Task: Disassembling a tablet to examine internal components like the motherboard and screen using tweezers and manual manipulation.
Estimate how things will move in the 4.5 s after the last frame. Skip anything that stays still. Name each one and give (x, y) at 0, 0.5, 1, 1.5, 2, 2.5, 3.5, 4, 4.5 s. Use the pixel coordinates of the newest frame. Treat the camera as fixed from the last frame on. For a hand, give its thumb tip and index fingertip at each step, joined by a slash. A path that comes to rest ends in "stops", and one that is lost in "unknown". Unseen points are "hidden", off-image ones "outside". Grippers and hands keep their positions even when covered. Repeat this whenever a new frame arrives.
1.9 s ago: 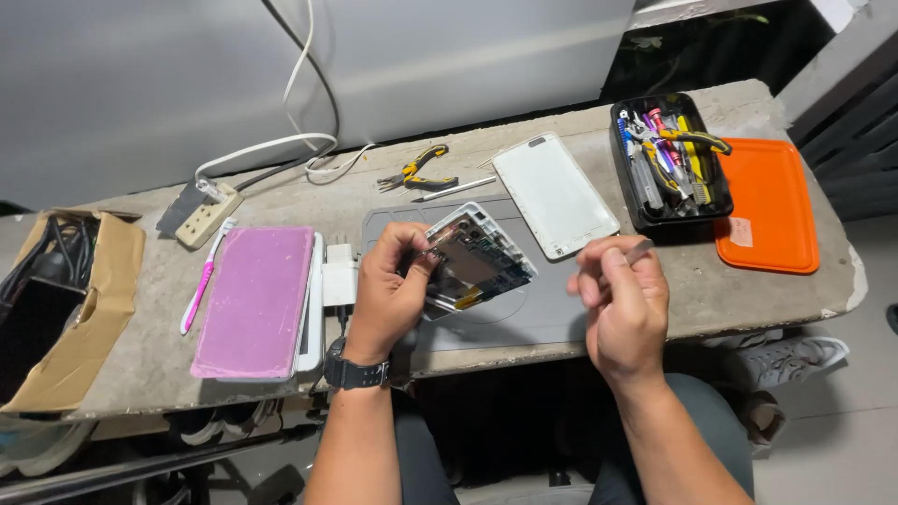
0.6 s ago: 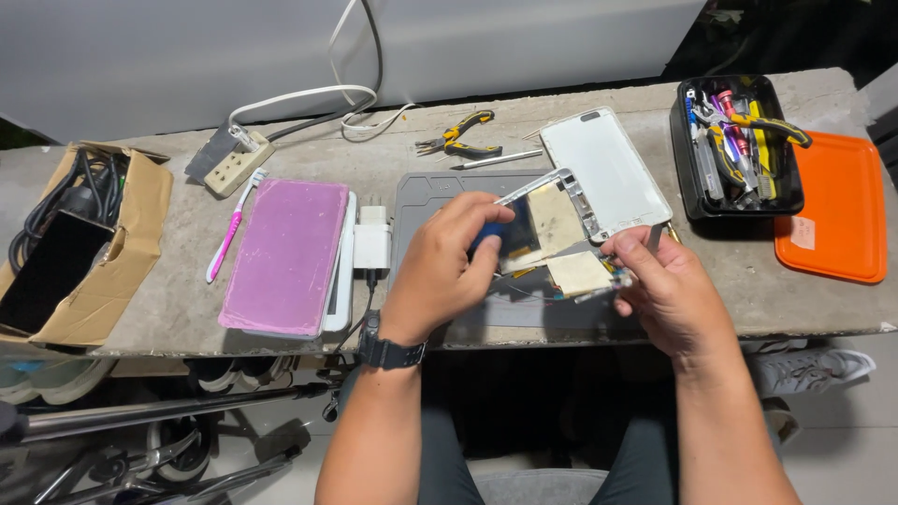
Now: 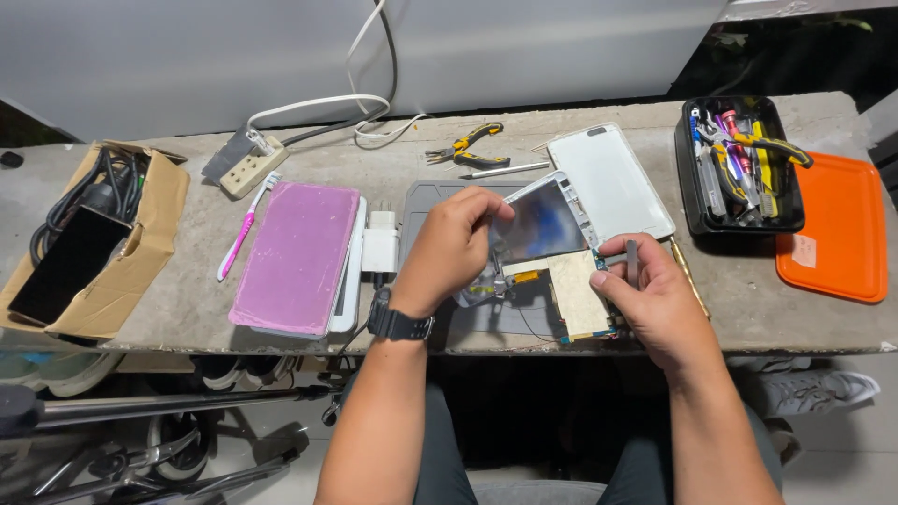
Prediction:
white-framed tablet screen panel: (522, 236) (503, 259) (501, 266) (500, 258) stops
dark metal tweezers: (631, 264) (611, 271) stops
left hand: (485, 213)/(511, 222) (480, 234)/(500, 239) (462, 247)/(496, 243) (482, 272)/(490, 273) (489, 288)/(498, 282) (482, 272)/(501, 261) (511, 280)/(516, 269) (515, 276)/(524, 272) (486, 297)/(474, 233)
right hand: (593, 277)/(603, 251) (581, 290)/(583, 252) stops

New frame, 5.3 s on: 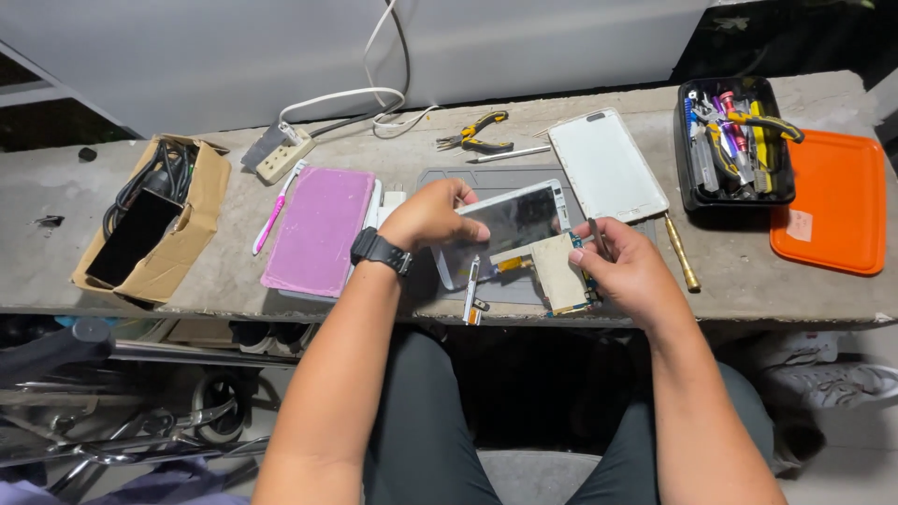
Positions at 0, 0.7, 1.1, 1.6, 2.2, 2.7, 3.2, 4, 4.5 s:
white-framed tablet screen panel: (502, 231) (518, 194) (504, 205) (497, 207) (498, 210) (499, 211) (499, 211) (496, 210) (503, 219)
tablet motherboard with wires: (561, 274) (534, 227) (537, 254) (525, 253) stops
left hand: (486, 243)/(473, 217) (481, 205)/(491, 191) (473, 213)/(480, 198) (470, 212)/(471, 194) stops
right hand: (576, 254)/(576, 236) (581, 232)/(577, 222) (589, 254)/(580, 246) (557, 259)/(551, 249) (527, 273)/(517, 278) (517, 278)/(520, 279) (516, 274)/(516, 274) (521, 274)/(514, 273) (559, 249)/(546, 247)

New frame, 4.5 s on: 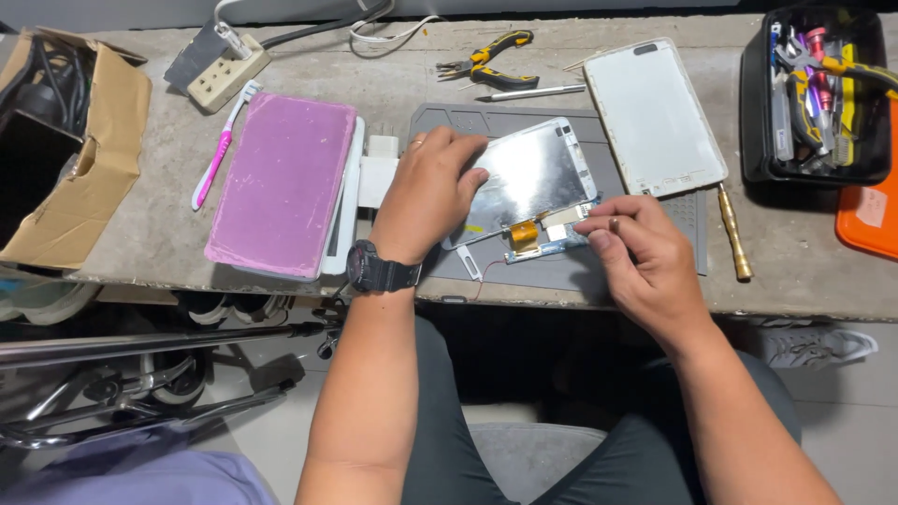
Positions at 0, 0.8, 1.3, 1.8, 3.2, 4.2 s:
dark metal tweezers: hidden (595, 261) (611, 241) (623, 216) (624, 234) (605, 242)
left hand: (483, 171)/(484, 143) (507, 241)/(523, 247) (513, 262)/(512, 263) (513, 253)/(512, 265) (490, 244)/(507, 237) (514, 266)/(506, 261)
right hand: (597, 230)/(578, 225) (567, 270)/(569, 252) (589, 260)/(615, 217) (607, 243)/(609, 214) (615, 240)/(604, 235) (589, 259)/(595, 224)

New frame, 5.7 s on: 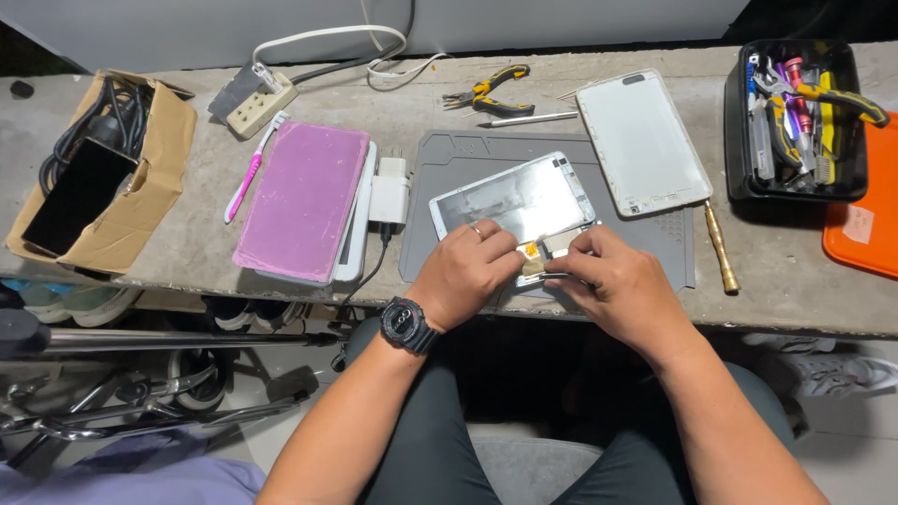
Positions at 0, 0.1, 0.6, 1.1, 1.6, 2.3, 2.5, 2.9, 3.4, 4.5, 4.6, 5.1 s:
left hand: (525, 251)/(506, 266) (519, 245)/(503, 257) (509, 244)/(514, 212) (508, 239)/(508, 220) (506, 238)/(507, 208) (506, 234)/(508, 203) (503, 238)/(506, 198) (507, 234)/(514, 217) stops

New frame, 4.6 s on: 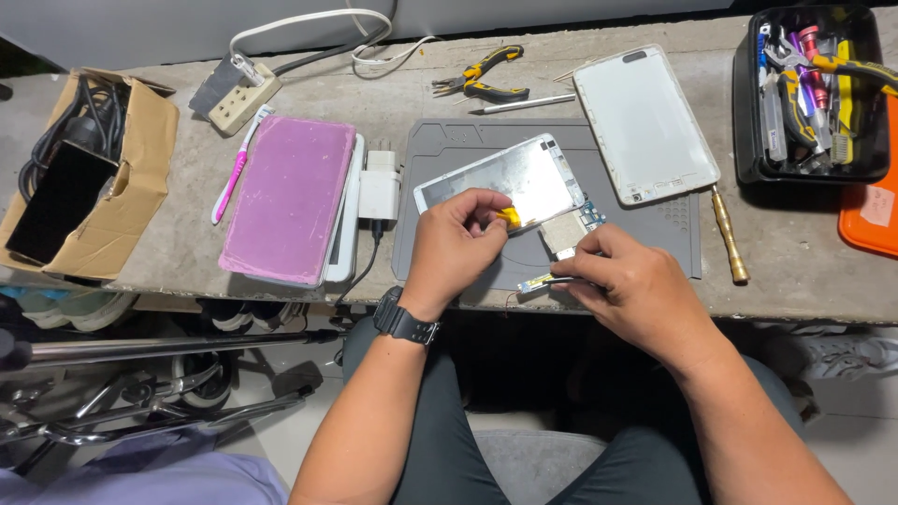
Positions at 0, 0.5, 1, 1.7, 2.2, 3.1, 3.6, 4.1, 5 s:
tablet motherboard with wires: (568, 236) (569, 234) (570, 237) (569, 257) (569, 270) (601, 250) (608, 244) (610, 250) (664, 224)
dark metal tweezers: (567, 279) (568, 279) (569, 280) (571, 307) (590, 312) (694, 247) (703, 246) (695, 253) (798, 230)
left hand: (498, 228)/(507, 208) (501, 231)/(507, 205) (508, 238)/(507, 189) (503, 221)/(514, 192) (497, 223)/(506, 198) (516, 253)/(519, 243) (468, 260)/(453, 190) (474, 260)/(462, 167) (512, 264)/(518, 204)
right hand: (567, 286)/(557, 275) (569, 285)/(558, 277) (571, 286)/(562, 277) (568, 321)/(563, 305) (593, 322)/(578, 309) (658, 227)/(661, 234) (664, 217)/(672, 230) (657, 235)/(661, 239) (763, 208)/(757, 222)

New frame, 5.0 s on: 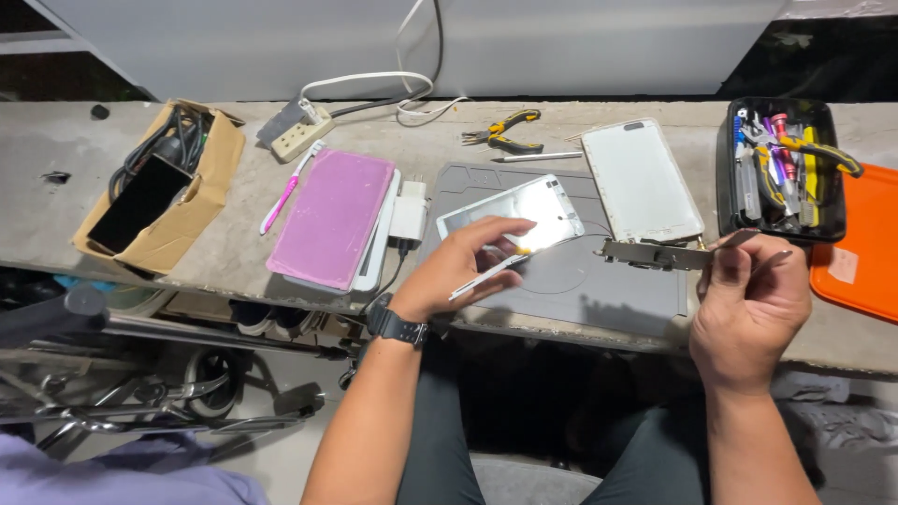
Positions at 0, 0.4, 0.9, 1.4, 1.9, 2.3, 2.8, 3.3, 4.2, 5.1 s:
tablet motherboard with wires: (655, 255) (641, 247) (615, 250) (606, 259) (575, 223) (573, 211) (578, 217) (578, 218) (593, 226) (591, 228)
dark metal tweezers: (765, 265) (741, 243) (708, 224) (697, 236) (699, 234) (606, 286) (608, 285) (615, 284) hidden hidden
left hand: (524, 280)/(532, 231) (521, 213)/(526, 209) (507, 201)/(508, 194) (556, 257)/(556, 240) (534, 227)/(532, 217) (530, 223)/(526, 215) (539, 228)/(533, 218) (539, 229)/(534, 219) (555, 241)/(546, 232) (553, 243)/(545, 233)
right hand: (735, 245)/(733, 258) (710, 228)/(711, 241) (674, 221)/(668, 218) (663, 230)/(656, 227) (656, 238)/(647, 235) (571, 262)/(570, 251) (573, 262)/(568, 256) (577, 264)/(579, 259) (591, 261)/(591, 270) (604, 251)/(592, 270)

